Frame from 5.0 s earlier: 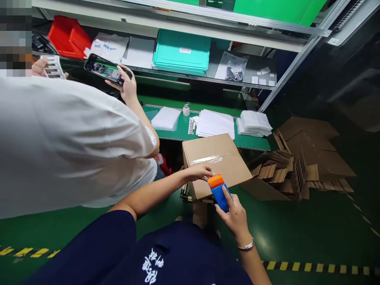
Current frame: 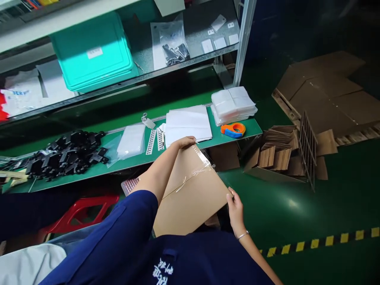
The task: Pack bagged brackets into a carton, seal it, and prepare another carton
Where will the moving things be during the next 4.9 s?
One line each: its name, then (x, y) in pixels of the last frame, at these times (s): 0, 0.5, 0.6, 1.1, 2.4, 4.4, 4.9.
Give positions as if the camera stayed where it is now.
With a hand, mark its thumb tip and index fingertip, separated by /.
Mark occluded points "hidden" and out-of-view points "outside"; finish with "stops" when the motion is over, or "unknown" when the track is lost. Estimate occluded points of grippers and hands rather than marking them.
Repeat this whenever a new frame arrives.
brown cardboard carton: (189, 190) (191, 190) (193, 190) (187, 190) (179, 199) (192, 185) (208, 252)
left hand: (198, 143)/(196, 143) (195, 135)/(195, 136) (191, 138)/(191, 135) (197, 166)/(192, 156) (128, 221)/(134, 211) unknown
right hand: (229, 194)/(228, 189) (230, 186)/(228, 184) (230, 177)/(227, 175) (202, 143)/(194, 144) (175, 186)/(169, 175) (214, 164)/(210, 173) (272, 227)/(254, 227)

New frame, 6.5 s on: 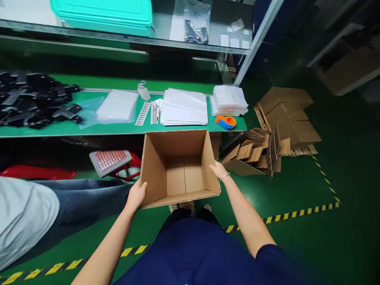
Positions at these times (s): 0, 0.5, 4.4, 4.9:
brown cardboard carton: (179, 169) (182, 166) (186, 161) (185, 162)
left hand: (145, 182)/(147, 177) (168, 187)/(160, 181) (181, 189)/(168, 194) (183, 189)/(170, 193)
right hand: (209, 166)/(207, 161) (226, 167)/(225, 168) unknown

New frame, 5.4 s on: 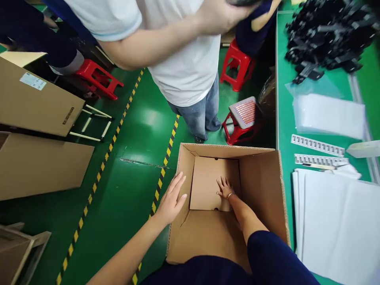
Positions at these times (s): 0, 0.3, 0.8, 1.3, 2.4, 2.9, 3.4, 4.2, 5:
brown cardboard carton: (226, 206) (230, 199) (227, 195) stops
flat notched cardboard pad: (214, 184) (212, 183) (213, 182) (214, 183) (237, 204) stops
white paper sheet: hidden hidden hidden hidden (364, 237) (378, 251) (379, 252) outside (374, 250)
left hand: (182, 193)/(185, 177) (181, 194)/(185, 178) (180, 195)/(185, 180) (176, 198)/(184, 184) (292, 218)/(292, 202) (329, 221)/(326, 219) (338, 226)/(327, 221) (337, 225)/(337, 231) (339, 217)/(331, 201)
right hand: (217, 194)/(217, 181) (207, 191)/(203, 178) (203, 188)/(200, 175) (204, 194)/(201, 181) (303, 210)/(305, 207) (316, 215)/(314, 217) (328, 220)/(324, 223) (332, 226)/(332, 230) outside

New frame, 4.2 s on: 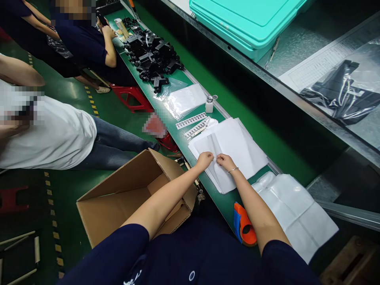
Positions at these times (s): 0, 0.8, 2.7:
white paper sheet: (229, 154) (218, 158) (144, 205)
left hand: (212, 157)/(213, 160) (208, 153)/(204, 147) (140, 188)/(141, 188)
right hand: (214, 159)/(216, 161) (228, 156)/(227, 156) (149, 213)/(151, 208)

